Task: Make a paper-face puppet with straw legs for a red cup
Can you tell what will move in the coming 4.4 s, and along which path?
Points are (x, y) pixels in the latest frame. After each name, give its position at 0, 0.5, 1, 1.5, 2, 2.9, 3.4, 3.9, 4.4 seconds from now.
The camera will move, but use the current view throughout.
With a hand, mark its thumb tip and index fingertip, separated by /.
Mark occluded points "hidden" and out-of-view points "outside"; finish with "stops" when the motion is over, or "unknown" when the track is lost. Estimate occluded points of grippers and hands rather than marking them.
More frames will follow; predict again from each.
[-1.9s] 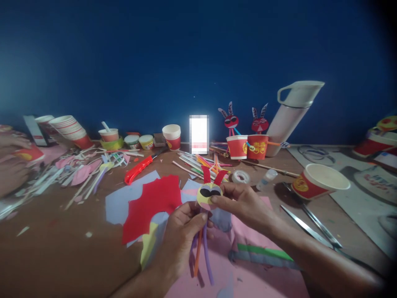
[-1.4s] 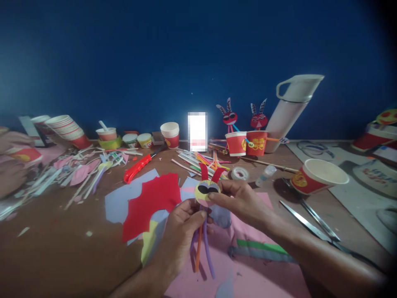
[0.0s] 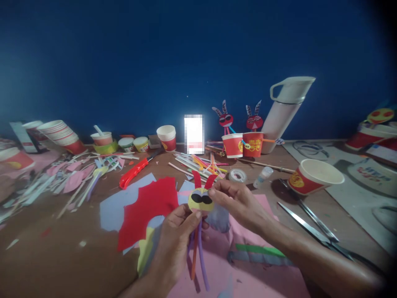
yellow paper face with red ears: (201, 201) (203, 203) (205, 201) (205, 201) (190, 196) (188, 207) (191, 198) (197, 200) (191, 195)
bundle of purple and orange straws: (197, 247) (197, 249) (197, 247) (198, 245) (195, 245) (201, 242) (201, 234) (201, 234) (194, 227)
left hand: (203, 210)/(203, 215) (206, 212)/(205, 218) (203, 211)/(206, 219) (205, 211)/(205, 218) (192, 204)/(193, 211) (192, 208)/(193, 208) (198, 205)/(196, 202) (199, 208)/(201, 204) (193, 201)/(196, 195)
right hand: (209, 191)/(216, 204) (202, 209)/(204, 211) (201, 207)/(202, 210) (203, 206)/(203, 207) (219, 180)/(214, 188) (205, 226)/(196, 216) (201, 216)/(201, 213) (205, 208)/(205, 217) (199, 211)/(202, 213)

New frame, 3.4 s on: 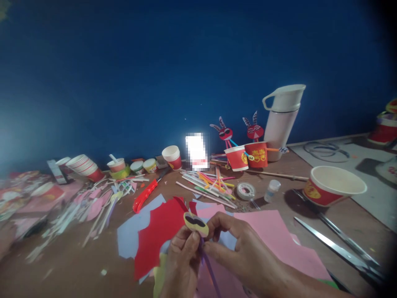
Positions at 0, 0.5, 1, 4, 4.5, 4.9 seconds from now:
yellow paper face with red ears: (196, 224) (202, 226) (196, 220) outside (185, 210) (200, 221)
bundle of purple and orange straws: (208, 265) (208, 264) (201, 257) hidden (194, 254) (201, 261)
left hand: (202, 232)/(202, 228) (204, 235)/(207, 229) (198, 227)/(201, 220) unknown
right hand: (206, 244)/(207, 241) (211, 234)/(211, 244) (205, 238)/(208, 240) outside (213, 209)/(210, 217) (201, 231)/(203, 230)

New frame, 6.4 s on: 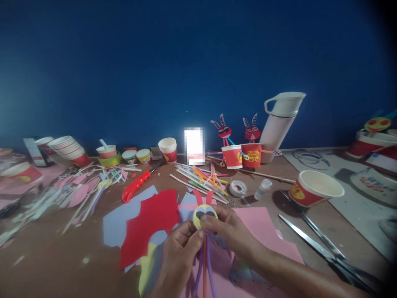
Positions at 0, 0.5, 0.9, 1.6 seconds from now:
yellow paper face with red ears: (205, 217) (208, 210) (207, 213) (198, 205)
bundle of purple and orange straws: (205, 261) (204, 255) (207, 258) (203, 252)
left hand: (204, 228)/(206, 233) (208, 234)/(208, 239) (209, 238)/(205, 242) (208, 227)/(206, 227)
right hand: (201, 216)/(205, 225) (204, 210)/(207, 220) (200, 218)/(204, 221) (204, 209)/(200, 207)

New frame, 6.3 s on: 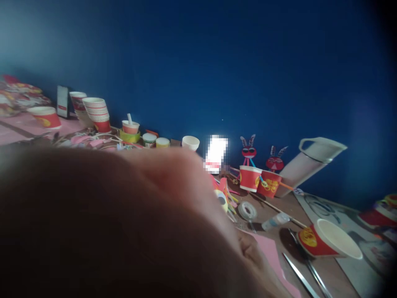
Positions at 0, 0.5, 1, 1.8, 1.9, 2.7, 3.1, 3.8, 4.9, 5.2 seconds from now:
yellow paper face with red ears: (221, 199) (208, 202) (254, 183) (250, 187) (248, 186) (236, 181) (233, 179) (246, 173) stops
bundle of purple and orange straws: hidden (205, 247) (246, 222) (251, 235) (249, 234) (239, 225) (236, 219) (244, 210) stops
right hand: (214, 243)/(226, 255) (209, 241)/(217, 251) (260, 229)/(247, 232) (253, 233)/(263, 246) (252, 233)/(262, 245) (241, 218)/(248, 229) (241, 218)/(246, 232) (248, 208)/(253, 224) (241, 213)/(244, 221) (242, 213)/(247, 226)

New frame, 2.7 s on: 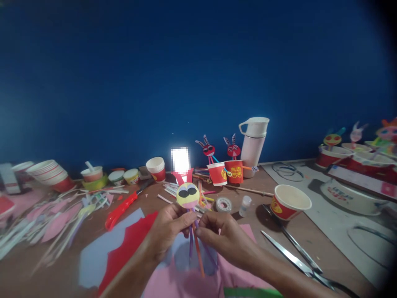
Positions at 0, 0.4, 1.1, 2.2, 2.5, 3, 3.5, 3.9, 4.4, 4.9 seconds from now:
yellow paper face with red ears: (188, 195) (185, 194) (194, 184) (197, 184) (196, 185) (196, 185) (189, 193) (189, 193) (180, 191) (176, 201)
bundle of purple and orange straws: (197, 238) (194, 233) (199, 220) (203, 216) (203, 218) (203, 215) (199, 221) (199, 221) (191, 221) (184, 237)
left hand: (199, 214)/(196, 218) (196, 209)/(194, 214) (198, 212)/(199, 218) (204, 223)/(203, 223) (206, 225)/(205, 224) (202, 220)/(203, 217) (197, 211)/(193, 216) (197, 209)/(195, 213) (191, 206)/(189, 208) (186, 218)/(184, 226)
right hand: (199, 229)/(207, 237) (198, 230)/(206, 241) (201, 218)/(211, 230) (202, 223)/(207, 229) (201, 223)/(210, 233) (206, 225)/(212, 231) (205, 233)/(211, 236) (206, 232)/(211, 234) (203, 225)/(209, 238) (200, 243)/(205, 255)

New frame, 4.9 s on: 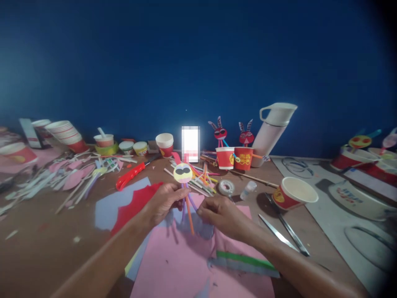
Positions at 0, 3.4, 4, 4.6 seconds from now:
yellow paper face with red ears: (183, 173) (183, 196) (189, 209) (190, 210)
bundle of purple and orange straws: (187, 204) (177, 226) (191, 241) (191, 244)
left hand: (191, 189)/(188, 196) (177, 211)/(178, 215) (194, 229)/(196, 234) (193, 231)/(198, 234)
right hand: (201, 212)/(204, 222) (200, 240)/(199, 249) (197, 254)/(204, 259) (200, 251)/(206, 257)

